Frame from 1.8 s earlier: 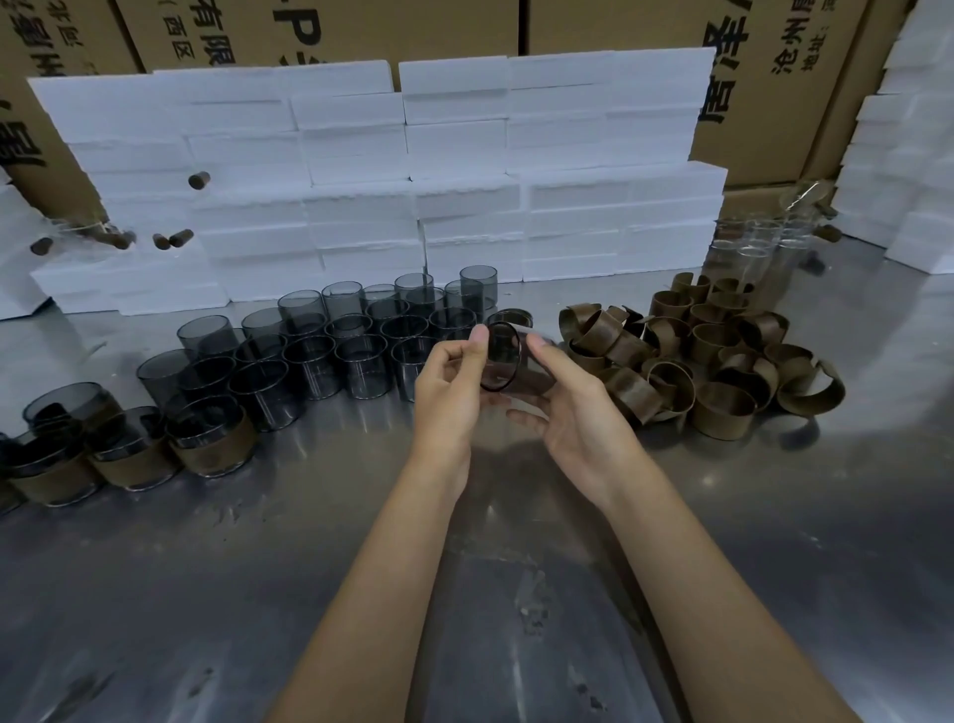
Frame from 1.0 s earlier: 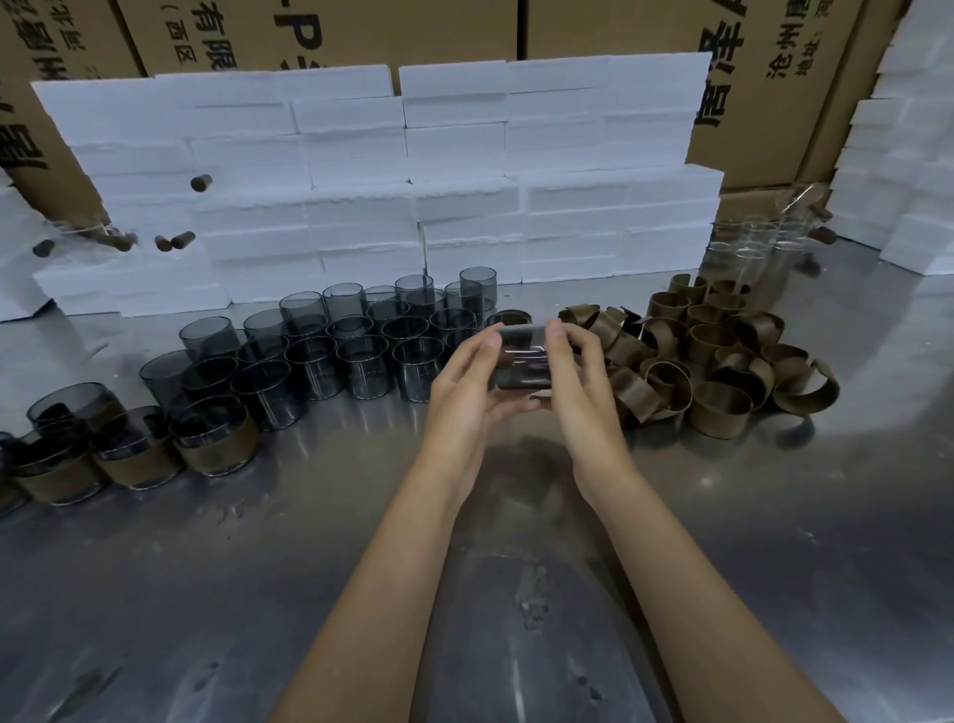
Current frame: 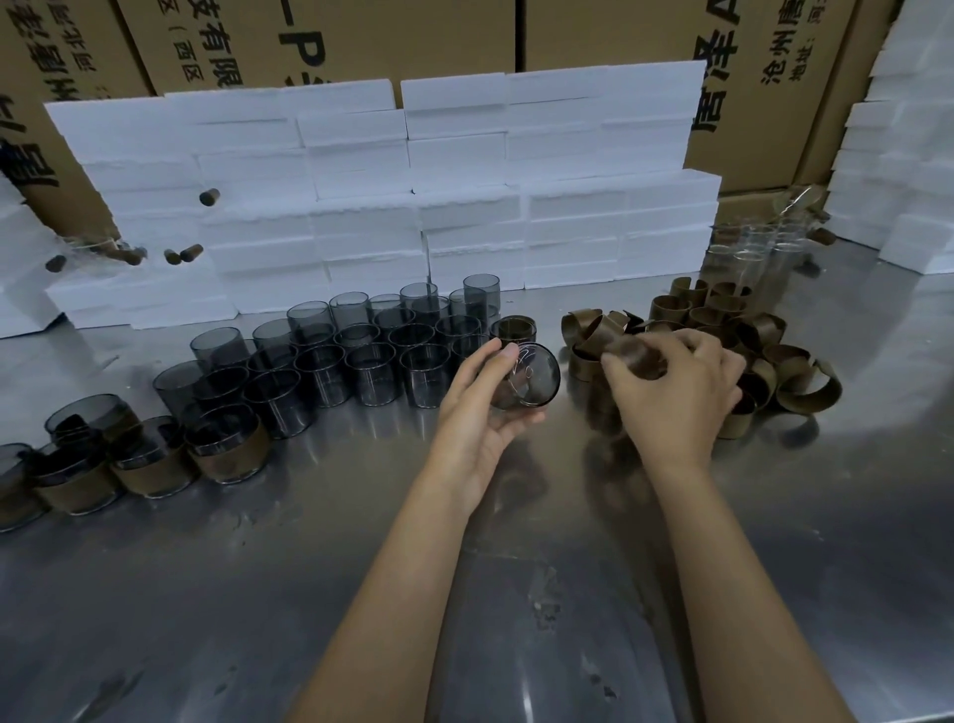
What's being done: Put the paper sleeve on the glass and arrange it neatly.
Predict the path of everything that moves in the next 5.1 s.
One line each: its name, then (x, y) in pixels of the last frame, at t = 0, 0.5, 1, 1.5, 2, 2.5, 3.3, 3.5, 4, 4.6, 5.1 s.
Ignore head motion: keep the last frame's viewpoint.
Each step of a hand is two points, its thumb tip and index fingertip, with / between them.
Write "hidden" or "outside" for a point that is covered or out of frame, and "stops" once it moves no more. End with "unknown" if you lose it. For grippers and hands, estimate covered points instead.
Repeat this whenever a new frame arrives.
smoky ribbed glass: (525, 376) (515, 378) (498, 367) (507, 374) (532, 386) (544, 408) (551, 409) (542, 400) (528, 436) (531, 450) (567, 391)
brown paper sleeve: (634, 358) (561, 352) (530, 362) (516, 381) (538, 392) (547, 420) (551, 422) (542, 406) (528, 431) (531, 439) (568, 397)
left hand: (521, 352)/(513, 339) (509, 353)/(508, 347) (542, 361)/(496, 331) (525, 366)/(506, 344) (553, 390)/(529, 358) (557, 403)/(560, 368) (555, 408)/(554, 367) (517, 365)/(535, 386) (509, 367)/(517, 392) (513, 364)/(504, 404) (602, 402)/(560, 376)
right hand: (609, 356)/(633, 345) (577, 348)/(563, 353) (548, 355)/(522, 374) (537, 334)/(515, 330) (557, 351)/(527, 361) (552, 333)/(529, 366) (583, 331)/(552, 382) (576, 337)/(552, 370) (536, 365)/(545, 397) (526, 371)/(546, 401) (622, 330)/(587, 344)

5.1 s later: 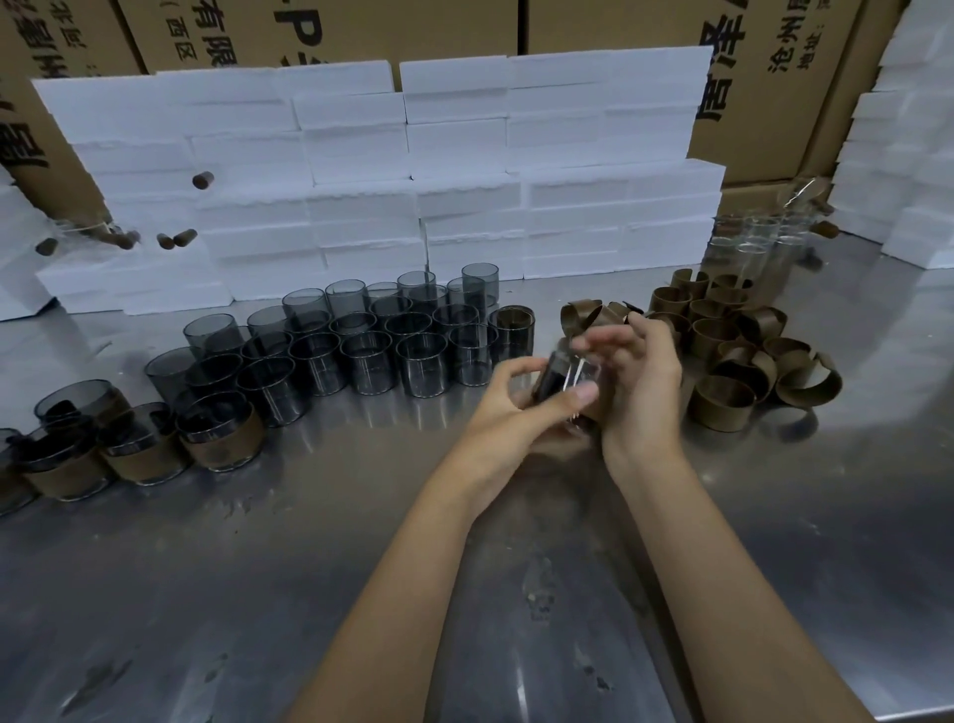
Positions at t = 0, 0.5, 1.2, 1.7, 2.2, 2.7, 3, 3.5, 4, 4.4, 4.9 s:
smoky ribbed glass: (565, 382) (500, 340) (466, 384) (304, 420) (276, 433) (247, 446) stops
brown paper sleeve: (566, 388) (500, 339) hidden hidden hidden (251, 461) stops
smoky ribbed glass: (273, 391) (273, 391) (273, 391) (273, 391) (273, 391) (350, 333) (523, 367) (517, 372) (520, 364) (529, 366) (521, 377)
smoky glass with brown sleeve: (222, 431) (222, 431) (222, 431) (198, 446) (171, 450) (178, 444) stops
smoky glass with brown sleeve: (145, 444) (145, 444) (145, 444) (145, 444) (102, 453) stops
smoky glass with brown sleeve: (66, 461) (66, 461) (66, 461) (66, 461) (21, 474) (28, 470) stops
smoky glass with brown sleeve: (12, 473) (12, 473) (12, 473) (12, 473) outside outside outside hidden hidden hidden hidden
left hand: (600, 393)/(558, 366) (454, 329)/(511, 331) (505, 379)/(452, 362) (337, 410)/(248, 385) (303, 415)/(241, 376) (336, 333)/(336, 340) (497, 332)/(512, 354) (533, 332)/(526, 348) (490, 339)/(489, 341) (504, 316)/(551, 332) (484, 341)/(489, 361)
right hand: (623, 321)/(587, 334) (503, 353)/(517, 316) (469, 430)/(485, 366) (469, 427)/(479, 392) (474, 418)/(478, 395) (502, 391)/(489, 389) (535, 334)/(494, 351) (541, 325)/(490, 359) (557, 356)/(527, 359) (511, 336)/(487, 347) (552, 348)/(514, 357)

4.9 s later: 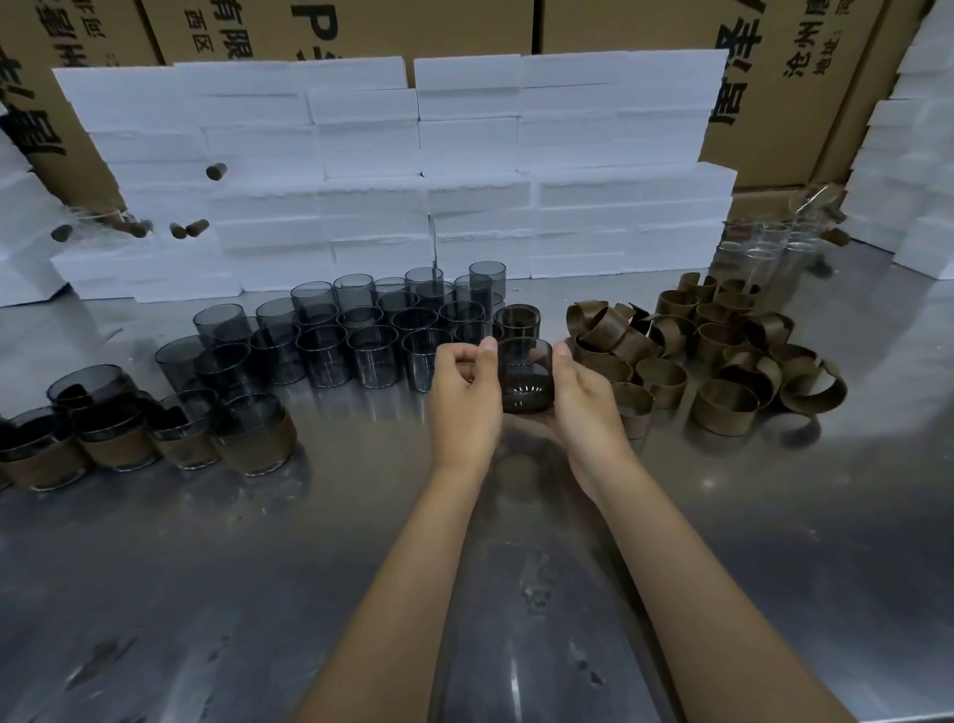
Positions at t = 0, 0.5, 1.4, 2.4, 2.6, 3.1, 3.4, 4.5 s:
smoky ribbed glass: (525, 374) (525, 366) (545, 364) (521, 369) (522, 374) (501, 375) (502, 376) (517, 368)
brown paper sleeve: (630, 410) (630, 410) (630, 410) (630, 410) (630, 410) (622, 401) (573, 395) (547, 367)
left hand: (490, 338)/(493, 358) (526, 326)/(547, 340) (575, 364)/(532, 336) (480, 350)/(499, 340) (498, 339)/(529, 356) (486, 337)/(493, 347) (491, 338)/(498, 349) (569, 364)/(528, 332)
right hand: (557, 347)/(519, 355) (506, 323)/(505, 340) (570, 337)/(519, 354) (506, 344)/(514, 342) (512, 344)/(526, 372) (599, 370)/(611, 354) (537, 387)/(561, 372) (561, 367)/(534, 389)

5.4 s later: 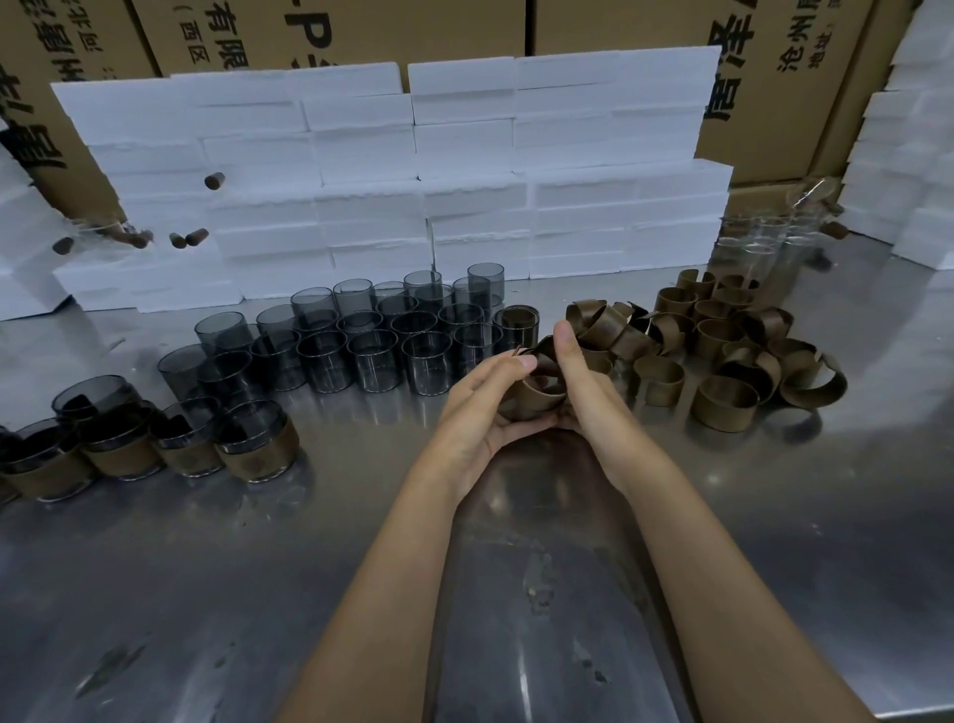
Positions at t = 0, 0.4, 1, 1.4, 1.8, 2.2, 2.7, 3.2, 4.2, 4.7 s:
smoky ribbed glass: (256, 440) (256, 440) (256, 440) (256, 440) (256, 440) (256, 440) (256, 440) (256, 440) (256, 440) (230, 457)
brown paper sleeve: (261, 455) (261, 455) (261, 455) (261, 455) (261, 455) (261, 455) (261, 455) (261, 455) (261, 455) (229, 472)
smoky ribbed glass: (531, 382) (533, 378) (503, 390) (540, 416) (539, 430) (541, 430) (564, 379) (492, 366) (379, 405) (326, 424)
brown paper sleeve: (537, 392) (534, 393) (503, 396) (542, 426) (539, 416) (541, 416) (572, 373) (492, 367) hidden hidden
left hand: (538, 363)/(545, 363) (529, 364)/(536, 357) (484, 361)/(504, 360) (515, 361)/(535, 372) (515, 351)/(509, 391) (521, 351)/(513, 396) (550, 368)/(554, 377) (459, 367)/(506, 359) (453, 382)/(413, 367) (355, 406)/(291, 385)
right hand: (558, 320)/(502, 362) (564, 325)/(519, 370) (532, 348)/(513, 360) (549, 338)/(551, 374) (533, 339)/(551, 382) (541, 337)/(560, 384) (613, 324)/(577, 333) (468, 391)/(498, 351) (482, 419)/(504, 375) (491, 410)/(500, 390)

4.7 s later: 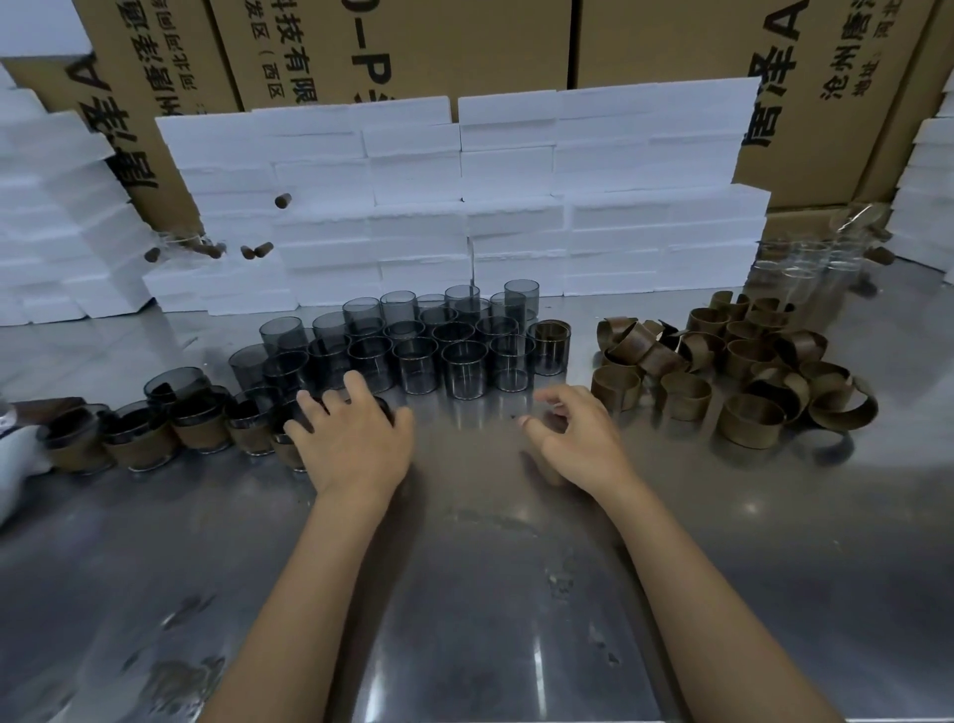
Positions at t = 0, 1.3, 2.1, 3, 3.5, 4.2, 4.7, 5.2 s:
smoky ribbed glass: (292, 440) (237, 453) stops
brown paper sleeve: (291, 453) (240, 469) stops
smoky ribbed glass: (373, 417) (301, 443) stops
smoky ribbed glass: (252, 367) (253, 350) (595, 361) (571, 364) (572, 363) (572, 365) (580, 363) (548, 367)
left hand: (398, 404)/(343, 382) (269, 352)/(246, 364) (590, 344)/(551, 333) (569, 327)/(571, 349) (540, 325)/(583, 361) (566, 315)/(582, 337) (576, 348)/(576, 341) (558, 343)/(541, 339)
right hand: (521, 415)/(530, 397) (529, 404)/(528, 402) (624, 326)/(559, 344) (569, 339)/(582, 344) (610, 338)/(561, 359) (562, 338)/(543, 349) (613, 342)/(574, 343) (573, 358)/(545, 360)

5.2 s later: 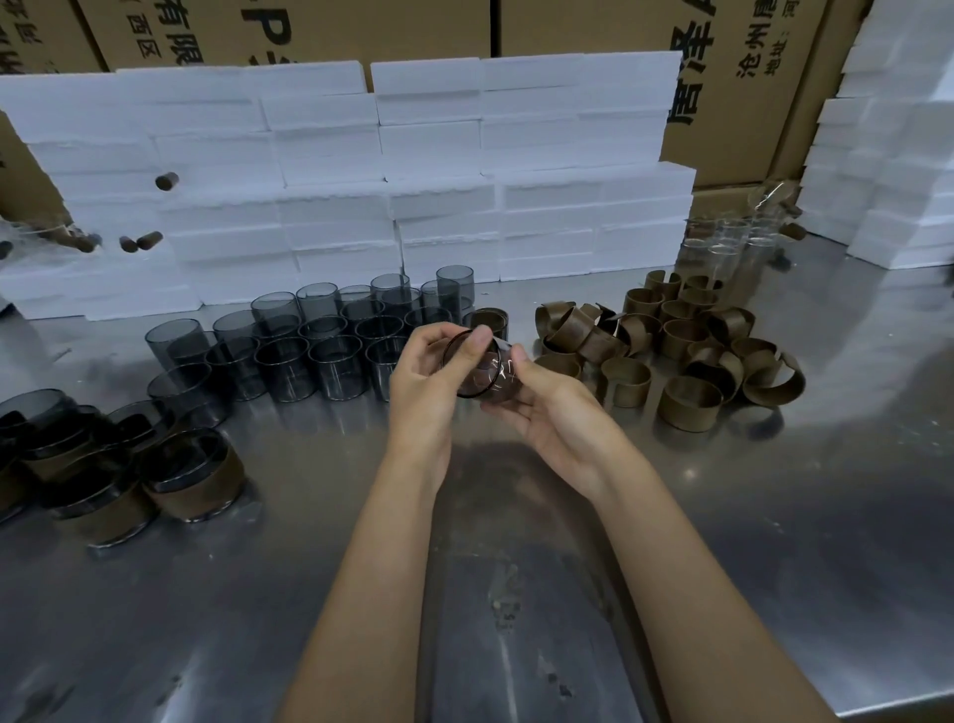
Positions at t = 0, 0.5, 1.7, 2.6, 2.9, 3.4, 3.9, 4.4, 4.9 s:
smoky ribbed glass: (480, 365) (506, 348) (504, 368) (485, 375) (481, 374) (482, 368) (517, 370) (506, 381) (511, 376)
brown paper sleeve: (559, 368) hidden hidden (527, 364) (518, 368) (510, 359) (525, 373) (514, 385) (511, 392)
left hand: (490, 337)/(472, 332) (501, 362)/(498, 314) (490, 331)/(508, 351) (471, 341)/(482, 350) (509, 338)/(490, 340) (532, 360)/(490, 336) (529, 364)/(515, 344) (516, 373)/(513, 352) (511, 369)/(517, 356)
right hand: (509, 351)/(479, 355) (539, 341)/(505, 346) (526, 337)/(532, 367) (532, 342)/(530, 359) (547, 323)/(511, 353) (571, 317)/(531, 338) (537, 311)/(521, 334) (539, 315)/(486, 356) (547, 329)/(510, 352)

